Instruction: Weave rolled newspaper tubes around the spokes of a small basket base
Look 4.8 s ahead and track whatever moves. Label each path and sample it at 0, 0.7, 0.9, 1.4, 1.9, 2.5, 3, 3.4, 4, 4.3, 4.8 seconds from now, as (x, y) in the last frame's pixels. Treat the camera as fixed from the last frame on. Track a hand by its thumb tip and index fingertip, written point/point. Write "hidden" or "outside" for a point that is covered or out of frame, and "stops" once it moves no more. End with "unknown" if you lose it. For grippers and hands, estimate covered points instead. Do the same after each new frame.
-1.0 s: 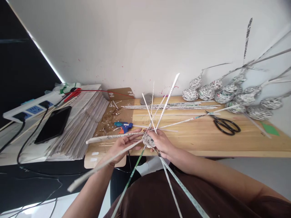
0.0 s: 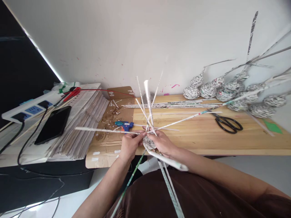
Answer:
right hand: (146, 134)/(142, 130) (149, 134)/(149, 132) (149, 134)/(148, 132) (149, 134)/(150, 133) (148, 135)/(150, 134) (148, 133)/(148, 133) (149, 131)/(149, 134) (147, 132)/(147, 133) (150, 134)/(146, 133) (153, 127)/(150, 129) (152, 131)/(152, 133)

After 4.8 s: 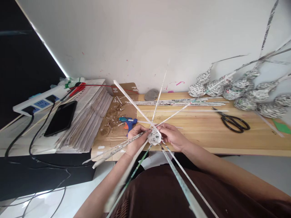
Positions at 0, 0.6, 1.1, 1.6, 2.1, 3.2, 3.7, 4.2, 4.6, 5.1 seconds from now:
left hand: (151, 131)/(148, 132) (153, 132)/(149, 133) (151, 131)/(149, 127) (152, 132)/(151, 131) (152, 131)/(150, 131) (151, 130)/(150, 130) (153, 131)/(153, 131) (149, 138)/(151, 126) (157, 137)/(155, 131) (156, 133)/(152, 128)
right hand: (155, 127)/(156, 130) (157, 124)/(154, 132) (152, 137)/(152, 137) (154, 136)/(156, 137) (153, 130)/(155, 130) (155, 125)/(156, 128) (156, 128)/(157, 128) (157, 128)/(158, 128) (156, 130)/(156, 130) (155, 129)/(156, 127)

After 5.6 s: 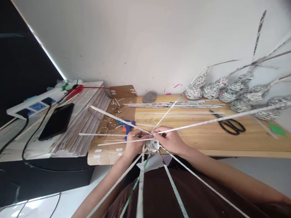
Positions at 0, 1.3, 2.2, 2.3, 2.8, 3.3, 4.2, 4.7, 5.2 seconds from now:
woven newspaper basket base with long spokes: (152, 144) (153, 146) (151, 145) (151, 143) (152, 143) (149, 142) (150, 135) (152, 132) (157, 130)
left hand: (154, 136)/(151, 134) (152, 136)/(148, 137) (150, 135)/(150, 134) (150, 134)/(149, 134) (150, 135)/(151, 135) (146, 134)/(147, 134) (145, 129)/(145, 128) (147, 127)/(145, 126) (153, 126)/(152, 125)
right hand: (153, 133)/(151, 135) (154, 133)/(153, 135) (155, 134)/(154, 135) (156, 132)/(156, 130) (156, 126)/(157, 124) (156, 142)/(148, 139) (173, 124)/(161, 131) (158, 134)/(155, 130) (154, 122)/(153, 125)

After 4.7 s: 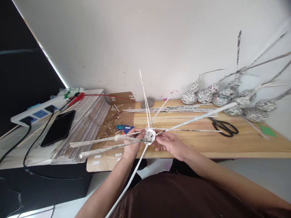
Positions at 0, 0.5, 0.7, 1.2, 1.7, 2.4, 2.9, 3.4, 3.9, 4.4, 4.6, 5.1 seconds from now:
woven newspaper basket base with long spokes: (150, 136) (155, 135) (154, 135) (155, 137) (156, 139) (154, 136) (152, 138) (150, 140) (148, 140) (151, 144) (151, 145) (150, 141)
left hand: (145, 132)/(144, 131) (150, 131)/(150, 130) (149, 131)/(149, 130) (151, 132)/(149, 132) (152, 131)/(150, 130) (150, 134)/(148, 130) (150, 133)/(147, 132) (150, 136)/(147, 133) (146, 133)/(144, 134) (150, 137)/(149, 136) (151, 137)/(151, 136) (149, 135)/(148, 134)
right hand: (155, 138)/(153, 135) (152, 127)/(151, 130) (152, 127)/(151, 127) (153, 128)/(156, 131) (154, 130)/(154, 131) (152, 127)/(154, 131) (152, 131)/(151, 132) (152, 133)/(149, 133) (154, 142)/(148, 136) (153, 130)/(152, 133) (155, 130)/(154, 133) (153, 136)/(152, 133)

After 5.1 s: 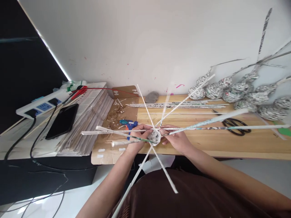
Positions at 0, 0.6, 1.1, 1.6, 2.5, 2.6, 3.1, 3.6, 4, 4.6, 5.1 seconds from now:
woven newspaper basket base with long spokes: (155, 137) (156, 139) (155, 136) (155, 130) (156, 136) stops
left hand: (153, 131)/(152, 130) (156, 133)/(154, 132) (156, 130)/(154, 130) (155, 127)/(152, 125) (156, 132)/(153, 128) (155, 132)/(153, 130) (156, 129)/(152, 128) (156, 130)/(152, 128) (154, 130)/(153, 130) (155, 158)/(152, 117) (153, 133)/(154, 129)
right hand: (159, 132)/(156, 129) (160, 127)/(157, 131) (161, 127)/(158, 129) (154, 128)/(155, 127) (156, 130)/(155, 133) (155, 131)/(154, 132) (157, 129)/(155, 130) (157, 128)/(155, 129) (156, 129)/(156, 131) stops

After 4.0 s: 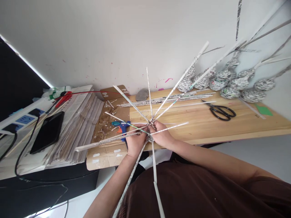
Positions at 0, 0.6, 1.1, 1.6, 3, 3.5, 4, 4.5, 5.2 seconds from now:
left hand: (147, 127)/(146, 127) (146, 155)/(141, 115) (146, 130)/(146, 126) (146, 129)/(145, 130) (148, 129)/(145, 128) (145, 129)/(144, 129) (145, 129)/(144, 127) (144, 128)/(144, 126) (145, 127)/(144, 124)
right hand: (149, 126)/(148, 127) (146, 125)/(148, 126) (147, 127)/(147, 127) (148, 129)/(148, 129) (150, 128)/(150, 133) (150, 128)/(149, 128) (147, 125)/(147, 125) (149, 123)/(150, 121) (148, 124)/(150, 125)

